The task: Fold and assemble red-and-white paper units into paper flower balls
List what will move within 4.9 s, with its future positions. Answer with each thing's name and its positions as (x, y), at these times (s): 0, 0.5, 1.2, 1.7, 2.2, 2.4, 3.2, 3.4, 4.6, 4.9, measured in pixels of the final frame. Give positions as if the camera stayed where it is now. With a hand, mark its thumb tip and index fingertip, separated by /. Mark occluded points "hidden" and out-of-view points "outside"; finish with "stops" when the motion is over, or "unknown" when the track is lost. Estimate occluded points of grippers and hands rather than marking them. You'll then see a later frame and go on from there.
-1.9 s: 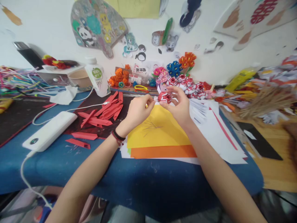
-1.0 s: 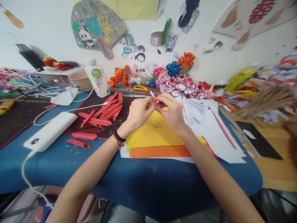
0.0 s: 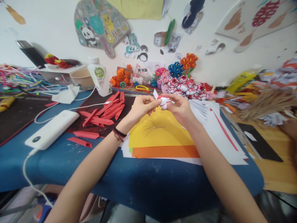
red-and-white paper flower ball: (163, 102) (164, 101) (162, 99) (166, 101) (161, 106) (159, 107) (160, 108) (159, 111) stops
left hand: (166, 100)/(157, 108) (167, 97)/(157, 109) (166, 100)/(156, 105) (162, 100)/(159, 96) (157, 100)/(155, 101) (155, 101)/(152, 105) (158, 104)/(158, 107) (158, 107)/(159, 110) (155, 109)/(155, 109) (158, 110)/(157, 111)
right hand: (165, 104)/(163, 96) (165, 103)/(164, 95) (167, 100)/(161, 94) (172, 94)/(163, 94) (163, 98)/(158, 101) (159, 101)/(163, 92) (162, 105)/(162, 108) (162, 108)/(162, 111) stops

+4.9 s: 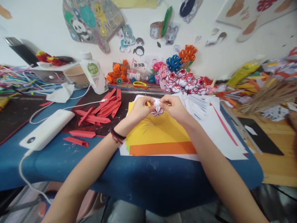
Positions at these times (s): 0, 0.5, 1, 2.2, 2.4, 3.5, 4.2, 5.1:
red-and-white paper flower ball: (157, 109) (154, 104) (155, 108) (162, 97) (161, 96) (162, 100) (164, 100) (159, 99)
left hand: (155, 107)/(154, 107) (151, 101)/(151, 102) (153, 106)/(153, 107) (152, 97)/(148, 104) (149, 95)/(148, 100) (155, 99)/(151, 106) (160, 92)/(152, 106) (159, 97)/(153, 98)
right hand: (157, 105)/(158, 107) (155, 103)/(156, 104) (155, 109)/(156, 108) (156, 100)/(162, 92) (157, 100)/(163, 85) (156, 95)/(162, 98) (163, 89)/(159, 100) (165, 87)/(157, 96)

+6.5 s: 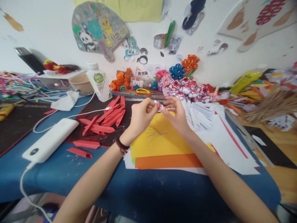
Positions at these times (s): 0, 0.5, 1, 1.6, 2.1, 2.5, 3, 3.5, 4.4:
red-and-white paper flower ball: (160, 107) (161, 113) (162, 126) (159, 117) (161, 117) (161, 122) (159, 126) (159, 125) (164, 118)
left hand: (158, 106)/(155, 110) (164, 109)/(162, 111) (161, 114)/(160, 117) (155, 110)/(155, 113) (158, 111)/(159, 114) (159, 115)/(159, 116) (160, 113)/(159, 117) (160, 114)/(160, 118) (162, 113)/(161, 116)
right hand: (160, 108)/(166, 99) (165, 108)/(163, 110) (163, 115)/(164, 117) (159, 110)/(163, 113) (160, 110)/(165, 114) (161, 116)/(166, 117) (161, 120)/(166, 118) (164, 116)/(166, 118) (163, 109)/(167, 113)

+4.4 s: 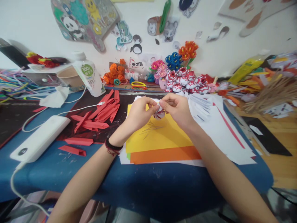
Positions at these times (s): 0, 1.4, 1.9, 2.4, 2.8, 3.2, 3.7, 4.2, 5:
red-and-white paper flower ball: (159, 111) (161, 103) (164, 100) (163, 109) (166, 109) (165, 109) (166, 110) (171, 106) (165, 104)
left hand: (157, 106)/(156, 109) (151, 98)/(147, 102) (155, 101)/(153, 107) (156, 101)/(153, 107) (161, 107)/(159, 110) (159, 104)/(156, 109) (162, 107)/(160, 113) (161, 99)/(158, 102) (162, 100)/(161, 97)
right hand: (157, 101)/(162, 105) (156, 104)/(158, 97) (158, 101)/(159, 96) (159, 95)/(162, 106) (162, 99)/(169, 106) (159, 100)/(165, 107) (161, 101)/(167, 106) (166, 92)/(162, 99) (169, 83)/(159, 100)

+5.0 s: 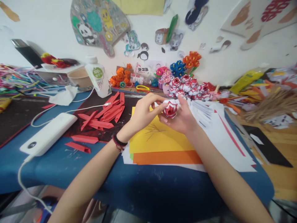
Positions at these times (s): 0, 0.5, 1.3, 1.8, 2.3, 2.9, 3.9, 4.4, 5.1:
red-and-white paper flower ball: (170, 108) (170, 107) (165, 103) (165, 103) (164, 102) (166, 101) (166, 103) (168, 104) (171, 102)
left hand: (168, 104)/(167, 102) (171, 115)/(170, 98) (163, 106)/(165, 93) (165, 110)/(165, 94) (166, 108)/(167, 93) (168, 107)/(171, 91) (163, 104)/(160, 107) (166, 106)/(163, 108) (166, 106)/(165, 103)
right hand: (175, 89)/(164, 104) (171, 92)/(163, 102) (164, 108)/(166, 94) (164, 105)/(163, 94) (166, 105)/(163, 93) (172, 102)/(167, 91) (167, 103)/(167, 96) (167, 104)/(165, 97) (169, 105)/(168, 93)

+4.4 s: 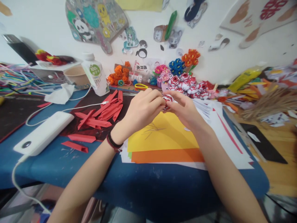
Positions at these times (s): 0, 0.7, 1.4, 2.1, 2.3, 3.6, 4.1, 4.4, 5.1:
left hand: (165, 104)/(161, 107) (165, 103)/(163, 100) (164, 105)/(160, 107) (163, 104)/(159, 107) (163, 103)/(159, 106) (162, 106)/(168, 88) (163, 104)/(170, 91) (167, 108)/(171, 91) (167, 104)/(158, 102)
right hand: (166, 101)/(164, 95) (168, 103)/(166, 90) (164, 107)/(161, 92) (167, 108)/(161, 93) (166, 109)/(161, 93) (172, 104)/(166, 86) (167, 106)/(169, 89) (169, 105)/(170, 87) (164, 110)/(161, 93)

